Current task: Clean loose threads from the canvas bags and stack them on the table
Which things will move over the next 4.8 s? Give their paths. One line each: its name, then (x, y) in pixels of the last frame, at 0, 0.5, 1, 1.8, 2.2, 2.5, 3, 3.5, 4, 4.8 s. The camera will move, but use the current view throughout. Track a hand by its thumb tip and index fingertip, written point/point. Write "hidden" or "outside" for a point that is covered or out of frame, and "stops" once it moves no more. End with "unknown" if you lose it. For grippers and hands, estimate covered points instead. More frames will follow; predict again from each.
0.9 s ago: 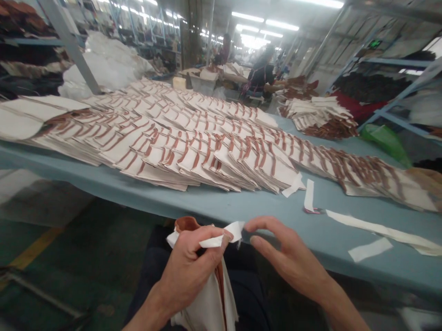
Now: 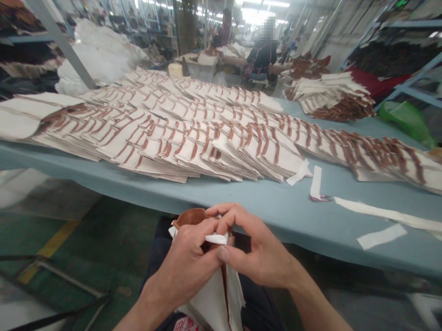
white cloth strip: (217, 239) (234, 223) (228, 238) (240, 243) (231, 245) (232, 240) (230, 234) (227, 232) (217, 225) (223, 226)
cream canvas bag with brown lining: (211, 290) (213, 282) (212, 288) (215, 288) (203, 272) (209, 274) (208, 277) (209, 275) (200, 268) (205, 275)
left hand: (220, 242)/(218, 252) (223, 240)/(222, 230) (226, 241)/(220, 251) (226, 242)/(221, 256) (216, 226)/(213, 239) (220, 227)/(213, 241) (221, 223)/(212, 240) (224, 222)/(219, 237) (214, 219)/(213, 236) (200, 216)/(216, 239)
right hand: (221, 247)/(223, 243) (232, 228)/(236, 232) (228, 242)/(231, 246) (232, 247)/(237, 251) (224, 239)/(235, 244) (228, 237)/(237, 240) (230, 233)/(230, 220) (229, 238)/(229, 225) (224, 228)/(216, 225) (225, 227)/(221, 231)

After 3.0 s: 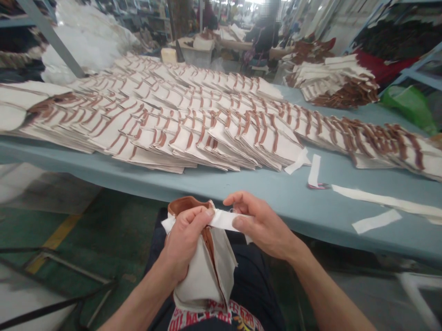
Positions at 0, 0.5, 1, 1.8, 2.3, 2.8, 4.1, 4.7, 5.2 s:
white cloth strip: (225, 221) (223, 219) (212, 213) (219, 214) (213, 233) (229, 282) (208, 217) stops
cream canvas bag with brown lining: (204, 262) (204, 260) (195, 254) (200, 260) (178, 263) (176, 245) (200, 252) stops
left hand: (216, 210)/(208, 228) (219, 209)/(215, 224) (210, 207)/(209, 224) (195, 204)/(211, 227) (188, 255)/(183, 264) (183, 227)/(187, 235) (198, 208)/(202, 225) (193, 207)/(196, 229) (200, 223)/(200, 227)
right hand: (224, 220)/(226, 208) (224, 225)/(224, 212) (219, 215)/(211, 213) (220, 215)/(217, 219) (214, 224)/(215, 232) (219, 252)/(221, 266) (207, 216)/(211, 225) stops

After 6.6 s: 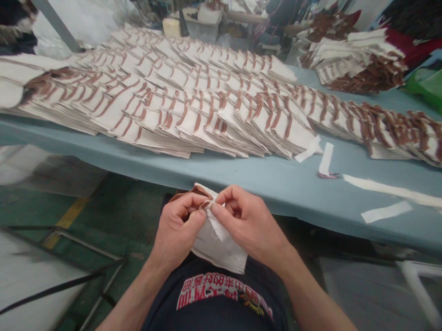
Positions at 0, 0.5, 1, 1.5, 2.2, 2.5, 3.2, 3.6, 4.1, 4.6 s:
white cloth strip: (216, 221) (218, 226) (224, 225) (220, 216) (225, 252) (222, 245) (223, 244) (229, 250) (231, 266) (225, 265)
cream canvas bag with brown lining: (215, 237) (212, 237) (213, 235) (218, 241) (233, 255) (235, 250) (245, 259) (246, 268) (243, 270) (235, 277)
left hand: (205, 213)/(211, 214) (204, 213)/(214, 217) (211, 213)/(228, 210) (214, 208)/(227, 205) (216, 213)/(223, 219) (208, 210)/(221, 215) (209, 213)/(223, 217) (214, 225)/(214, 235) (221, 236)/(210, 240) (227, 231)/(204, 245)
right hand: (213, 206)/(216, 211) (212, 210)/(219, 214) (218, 206)/(228, 208) (222, 199)/(223, 192) (232, 214)/(246, 217) (233, 212)/(244, 219) (223, 204)/(238, 221) (231, 223)/(239, 235) (231, 237)/(240, 247) (229, 232)/(240, 241)

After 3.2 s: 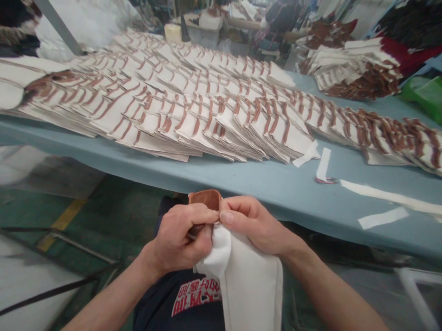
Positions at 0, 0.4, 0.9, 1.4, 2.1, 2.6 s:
white cloth strip: (218, 252) (223, 258) (223, 276) (217, 276) (218, 273) (209, 254)
cream canvas bag with brown lining: (238, 268) (239, 278) (235, 280) (226, 288) (230, 280) (218, 259)
left hand: (204, 220)/(217, 224) (209, 233)/(208, 242) (214, 245)/(204, 248) (218, 243)/(197, 253) (238, 234)/(199, 238) (209, 202)/(182, 220)
right hand: (217, 212)/(233, 228) (226, 231)/(233, 243) (224, 246)/(234, 255) (222, 242)/(234, 250) (232, 229)/(237, 238) (231, 194)/(228, 205)

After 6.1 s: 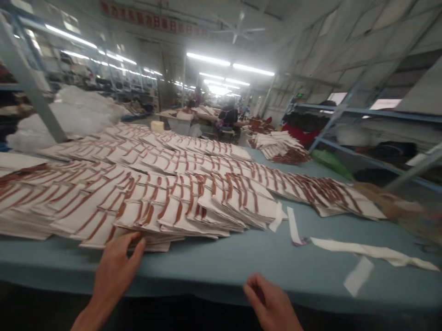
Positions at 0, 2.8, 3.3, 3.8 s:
cream canvas bag with brown trim: hidden (5, 155) (84, 176) (127, 195)
left hand: (141, 242)/(139, 238) outside (107, 198)/(106, 201) (58, 169)/(48, 160)

